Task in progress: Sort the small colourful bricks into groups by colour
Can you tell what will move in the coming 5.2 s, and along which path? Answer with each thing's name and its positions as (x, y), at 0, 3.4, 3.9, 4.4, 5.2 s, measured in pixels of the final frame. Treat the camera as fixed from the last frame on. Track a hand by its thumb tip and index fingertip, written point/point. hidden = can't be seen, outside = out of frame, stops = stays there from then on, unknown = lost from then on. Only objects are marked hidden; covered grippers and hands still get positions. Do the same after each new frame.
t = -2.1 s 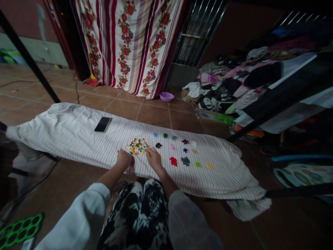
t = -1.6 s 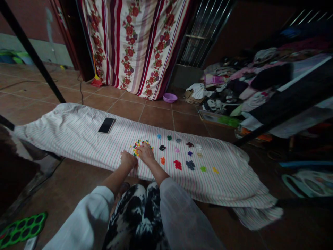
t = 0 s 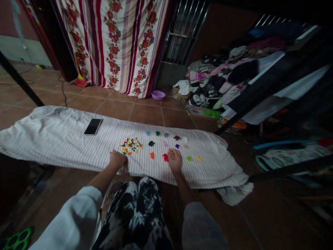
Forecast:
right hand: (170, 152)/(168, 150) (183, 176)/(179, 171) (175, 169)/(173, 166) unknown

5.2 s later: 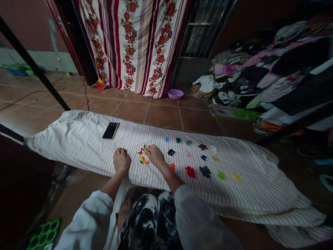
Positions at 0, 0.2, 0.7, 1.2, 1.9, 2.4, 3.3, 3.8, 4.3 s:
left hand: (125, 154)/(126, 152) (125, 154)/(127, 152) (125, 154)/(126, 152) (125, 153)/(126, 152) (125, 154)/(127, 152) (126, 155)/(126, 153) (138, 165)/(131, 161) unknown
right hand: (147, 151)/(145, 151) (146, 150)/(143, 151) (146, 150)/(144, 151) (145, 150)/(144, 152) (147, 150)/(146, 150) (163, 157)/(162, 155) (230, 179)/(224, 176) (227, 179)/(221, 175) (218, 172)/(213, 167)

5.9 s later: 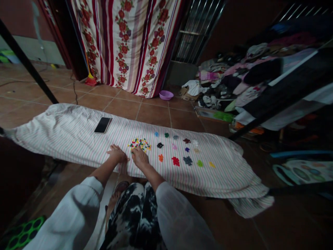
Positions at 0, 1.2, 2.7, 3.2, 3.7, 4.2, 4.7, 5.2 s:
right hand: (133, 154)/(131, 153) (146, 151)/(143, 148) (169, 139)/(166, 137) (170, 136)/(167, 133) unknown

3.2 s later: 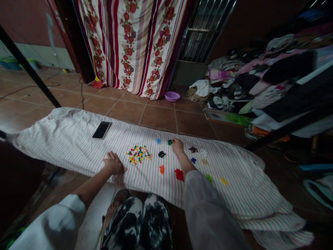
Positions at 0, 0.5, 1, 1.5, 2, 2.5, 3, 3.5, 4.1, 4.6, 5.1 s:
left hand: (126, 167)/(115, 154) (126, 167)/(115, 153) (126, 167)/(115, 153) (127, 166)/(115, 153) (127, 166)/(115, 153) (128, 167)/(115, 153) (127, 166)/(115, 153) (127, 166)/(115, 153) (126, 166)/(115, 153) (125, 166)/(116, 155) (130, 157)/(128, 148)

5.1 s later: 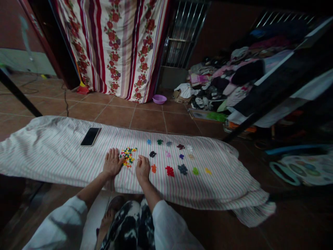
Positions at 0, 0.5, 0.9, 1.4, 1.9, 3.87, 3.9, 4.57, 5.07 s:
left hand: (122, 160)/(120, 152) (130, 156)/(133, 154) (130, 164)/(126, 154) (133, 163)/(126, 152) (139, 155)/(140, 147) (135, 153)/(136, 147) (135, 153)/(136, 147) unknown

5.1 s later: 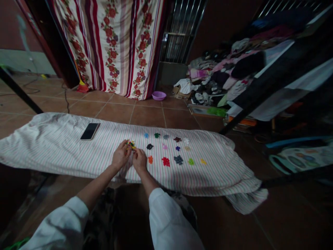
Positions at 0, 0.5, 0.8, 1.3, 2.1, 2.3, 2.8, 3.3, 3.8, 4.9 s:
left hand: (129, 148)/(131, 145) (144, 166)/(145, 159) (149, 166)/(149, 158) (149, 162)/(151, 156) (152, 163)/(152, 156) stops
right hand: (137, 154)/(133, 150) (156, 158)/(151, 156) (155, 158)/(149, 155) (153, 158)/(149, 155) (155, 161)/(148, 156) (155, 160)/(148, 157) (154, 159)/(149, 156) (156, 157)/(152, 152) (165, 160)/(162, 158) (165, 159)/(161, 158)

